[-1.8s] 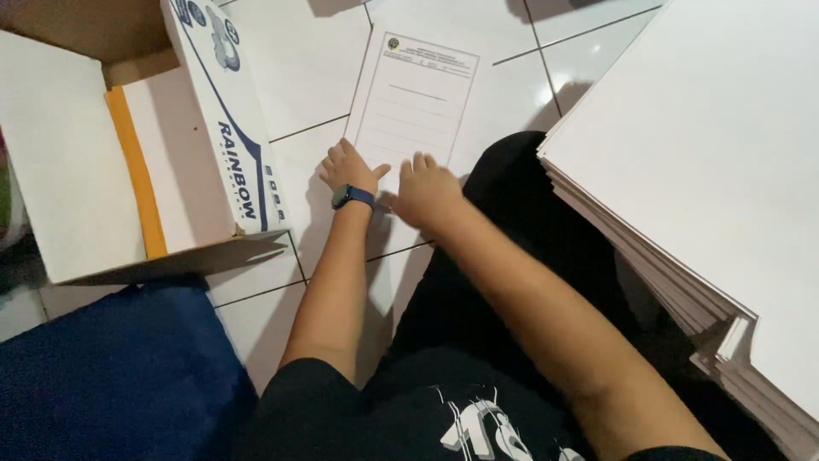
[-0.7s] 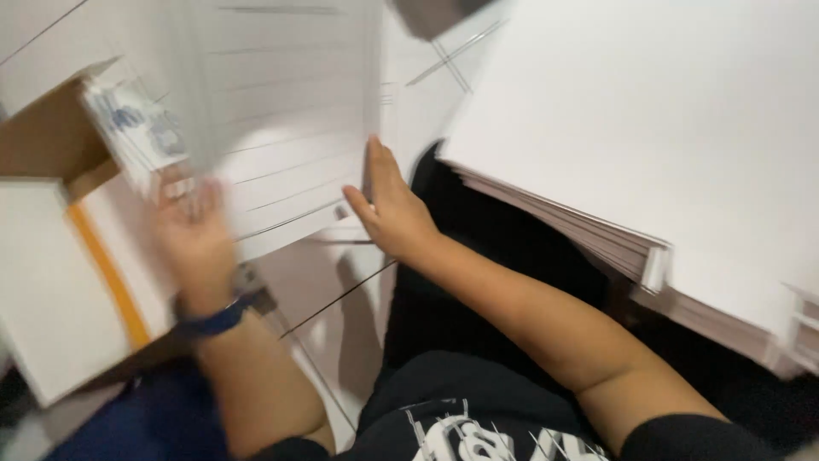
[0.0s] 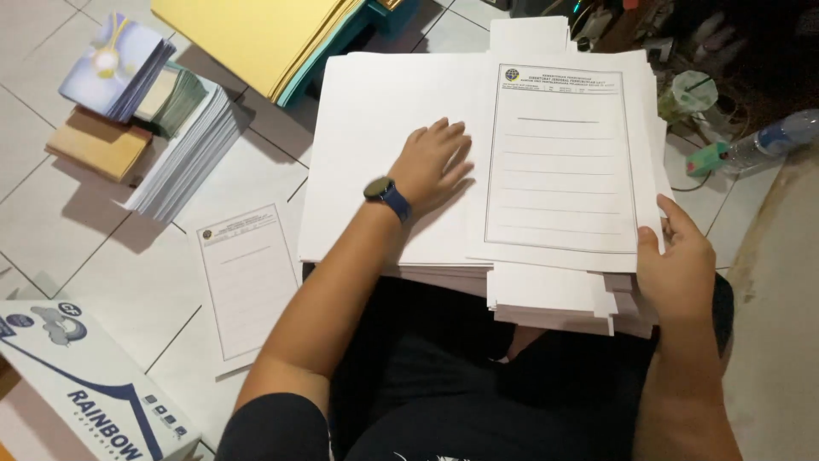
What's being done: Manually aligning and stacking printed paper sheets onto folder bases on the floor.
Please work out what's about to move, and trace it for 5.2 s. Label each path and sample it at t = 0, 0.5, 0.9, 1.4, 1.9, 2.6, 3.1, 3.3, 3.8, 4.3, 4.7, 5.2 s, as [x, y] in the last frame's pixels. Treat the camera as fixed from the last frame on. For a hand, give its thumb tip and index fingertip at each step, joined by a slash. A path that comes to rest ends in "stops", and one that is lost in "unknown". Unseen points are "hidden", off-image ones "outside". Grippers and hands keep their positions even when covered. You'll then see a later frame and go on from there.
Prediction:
white printed paper folder: [561, 166] [552, 162] [553, 160] [547, 159] [552, 159] [550, 151] [486, 162] [490, 162] [500, 168] [496, 169] stops
left hand: [469, 165]/[469, 144] [479, 200]/[476, 141] [480, 201]/[476, 142] [482, 203]/[477, 142] [483, 201]/[478, 141] [467, 170]/[478, 142] [251, 176]/[301, 94] [459, 247]/[453, 159] [482, 217]/[467, 176] [473, 164]/[469, 155] [480, 158]/[475, 124] [489, 158]/[472, 120]
right hand: [648, 230]/[662, 198] [641, 231]/[653, 208] [646, 224]/[658, 201] [627, 217]/[625, 207] [652, 208]/[658, 187] [608, 187]/[569, 165] [449, 245]/[459, 213] [445, 251]/[459, 217] [610, 235]/[651, 210] [605, 239]/[644, 221] [610, 270]/[640, 234] [619, 259]/[645, 236]

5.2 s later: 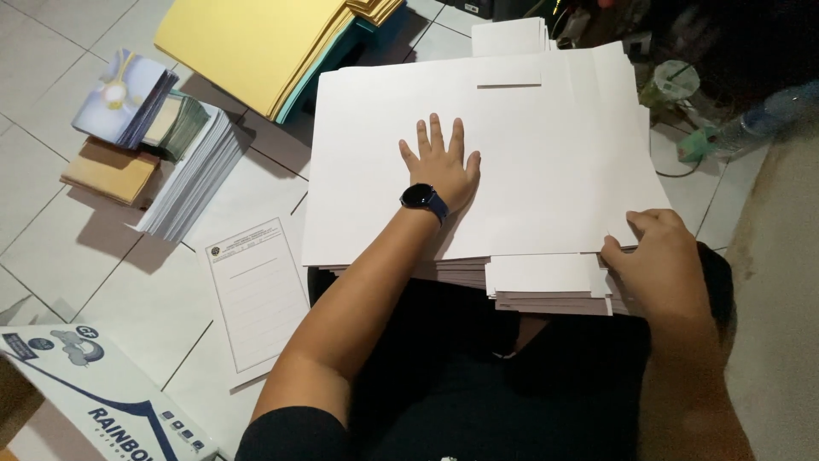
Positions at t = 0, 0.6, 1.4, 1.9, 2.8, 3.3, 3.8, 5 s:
white printed paper folder: [481, 159] [481, 160] [494, 179] [488, 181] [494, 165] [505, 185] [499, 188] [479, 182]
left hand: [476, 153]/[457, 119] [479, 149]/[460, 117] [481, 158]/[463, 120] [480, 152]/[460, 115] [481, 151]/[463, 116] [472, 152]/[451, 117] [470, 150]/[449, 116] [479, 68]/[461, 37]
right hand: [607, 239]/[631, 215] [611, 235]/[631, 218] [568, 151]/[588, 107] [561, 138]/[568, 97] [498, 228]/[516, 177] [476, 93]/[518, 54] [495, 73]/[524, 38] [531, 240]/[571, 190]

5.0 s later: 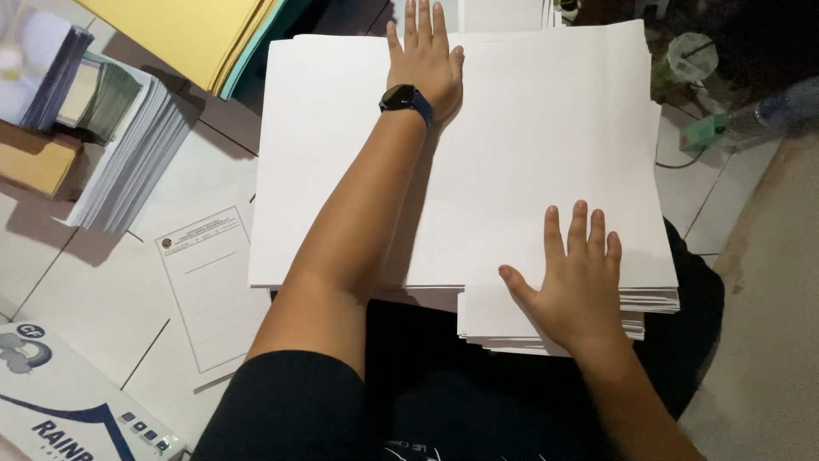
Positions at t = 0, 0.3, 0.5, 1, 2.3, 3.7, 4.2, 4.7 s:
white printed paper folder: [461, 160] [462, 157] [316, 146] stops
white printed paper folder: [209, 292] [209, 292] [209, 292] [215, 292] [2, 364] [535, 160] stops
left hand: [457, 48]/[436, 5] [472, 224]/[481, 180] [409, 297]/[418, 259] [220, 330]/[180, 333] outside [448, 215]/[444, 134] stops
right hand: [505, 269]/[554, 210] [503, 264]/[552, 217] [455, 272]/[509, 224] [251, 378]/[246, 323] [187, 344]/[180, 309] [624, 223]/[646, 187] [615, 216]/[639, 195] [628, 221]/[648, 186]

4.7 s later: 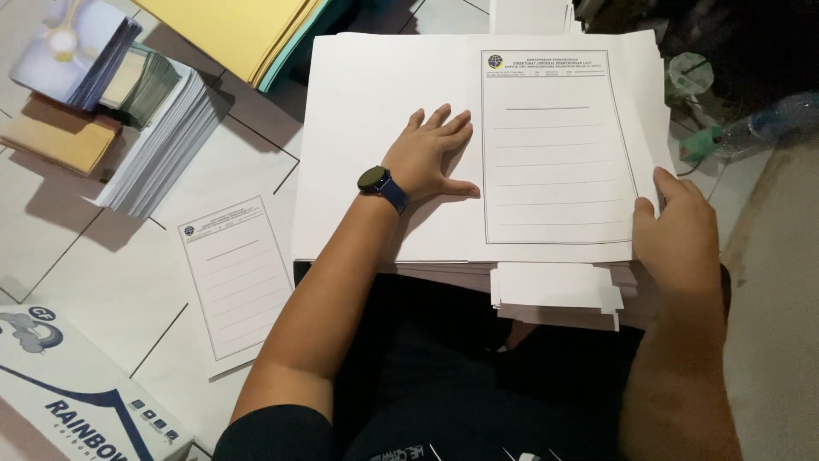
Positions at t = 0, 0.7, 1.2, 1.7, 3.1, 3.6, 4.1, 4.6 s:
white printed paper folder: [554, 149] [556, 149] [546, 120] [468, 149] [491, 153] [488, 155] [485, 155] [480, 153]
left hand: [474, 198]/[472, 127] [474, 198]/[472, 130] [459, 152]/[476, 128] [188, 177]/[185, 109] [494, 137]/[453, 93] [476, 130]/[455, 95] stops
right hand: [647, 198]/[663, 169] [652, 184]/[656, 164] [501, 221]/[485, 191] [460, 247]/[456, 208] [588, 209]/[576, 168] [625, 249]/[648, 200] [622, 261]/[649, 212] [642, 263]/[668, 217]

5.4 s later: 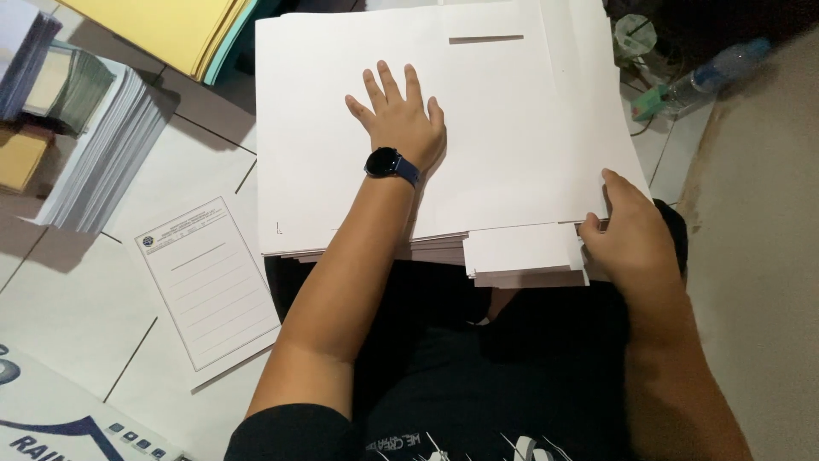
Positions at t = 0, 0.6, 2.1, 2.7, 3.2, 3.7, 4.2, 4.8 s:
left hand: [430, 103]/[408, 67] [429, 105]/[406, 68] [448, 112]/[435, 69] [449, 112]/[436, 72] [448, 110]/[435, 72] [446, 111]/[430, 69] [438, 112]/[422, 69] [438, 107]/[426, 64]
right hand: [591, 216]/[609, 171] [629, 201]/[634, 152] [537, 86]/[560, 42] [515, 130]/[524, 85] [515, 235]/[514, 145] [460, 182]/[468, 122] [446, 63]/[467, 11] [506, 44]/[545, 5]

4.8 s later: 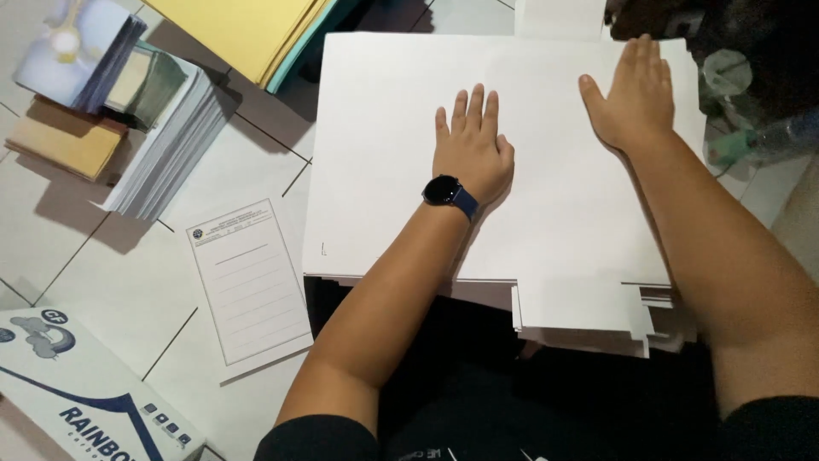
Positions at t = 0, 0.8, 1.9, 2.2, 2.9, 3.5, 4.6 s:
white printed paper folder: [502, 159] [515, 165] [449, 190] stops
white printed paper folder: [247, 284] [247, 284] [247, 284] [250, 282] [240, 269] [247, 230] [593, 154]
left hand: [500, 140]/[493, 95] [518, 210]/[508, 168] [363, 298]/[375, 275] [257, 319]/[221, 318] [188, 341]/[190, 337] [147, 347]/[147, 360] [503, 211]/[501, 132]
right hand: [583, 81]/[632, 41] [546, 283]/[590, 224] [443, 310]/[475, 248] [304, 371]/[295, 322] [289, 352]/[297, 322] [415, 319]/[426, 253] [693, 218]/[704, 186]

